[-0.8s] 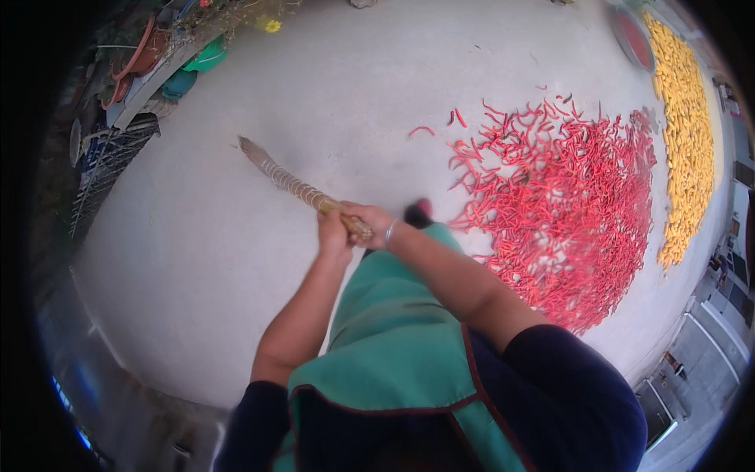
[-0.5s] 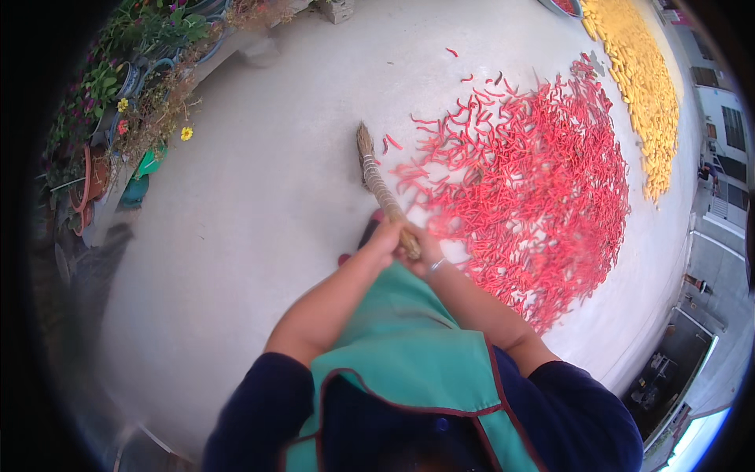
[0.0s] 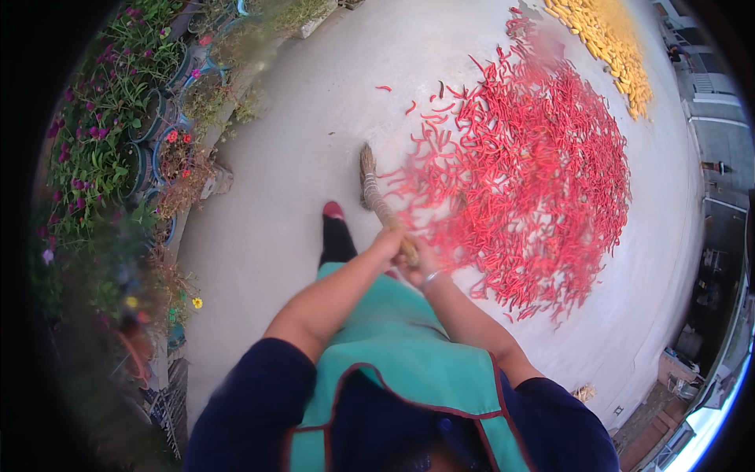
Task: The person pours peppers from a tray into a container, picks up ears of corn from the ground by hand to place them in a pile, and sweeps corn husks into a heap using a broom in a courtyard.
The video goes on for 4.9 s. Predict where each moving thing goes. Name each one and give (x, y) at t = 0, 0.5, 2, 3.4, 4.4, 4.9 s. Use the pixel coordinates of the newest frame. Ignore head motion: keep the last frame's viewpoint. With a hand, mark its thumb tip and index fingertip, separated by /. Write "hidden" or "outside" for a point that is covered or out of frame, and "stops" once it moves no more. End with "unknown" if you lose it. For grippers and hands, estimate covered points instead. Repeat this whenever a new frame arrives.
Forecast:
short straw broom: (379, 203) (294, 129) outside (289, 264) (443, 467) (528, 445)
left hand: (404, 232)/(404, 230) (326, 155)/(327, 159) outside (499, 248)/(489, 251) (561, 381)/(558, 382) (594, 407)/(591, 405)
right hand: (407, 234)/(400, 238) (331, 152)/(325, 154) outside (261, 212)/(267, 221) (425, 468)/(426, 463) (514, 450)/(512, 448)

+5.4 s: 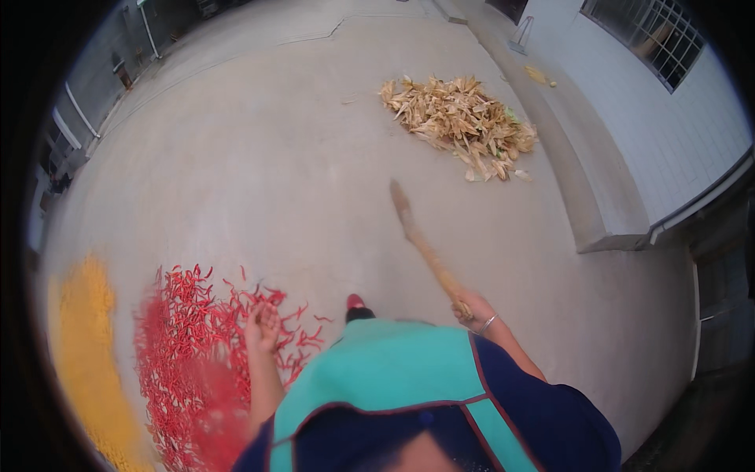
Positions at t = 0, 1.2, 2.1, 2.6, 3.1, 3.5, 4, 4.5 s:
short straw broom: (425, 250) (292, 62) (349, 60) (384, 35) (381, 35) (415, 27) (406, 21) (435, 24)
heap of dry corn husks: (460, 122) (460, 122) (460, 122) (415, 37) (425, 37) (445, 63) (460, 95) (460, 95)
left hand: (257, 306)/(262, 301) (234, 87)/(237, 88) (291, 34)/(293, 39) (319, 20)/(321, 24) (345, 10)/(346, 15) (364, 9)/(365, 13) (387, 1)/(388, 5) (400, 1)/(401, 5)
right hand: (455, 293)/(453, 297) (308, 65)/(307, 70) (365, 61)/(360, 63) (371, 39)/(373, 40) (385, 39)/(384, 39) (406, 28)/(407, 29) (409, 24)/(407, 24) (428, 23)/(428, 24)

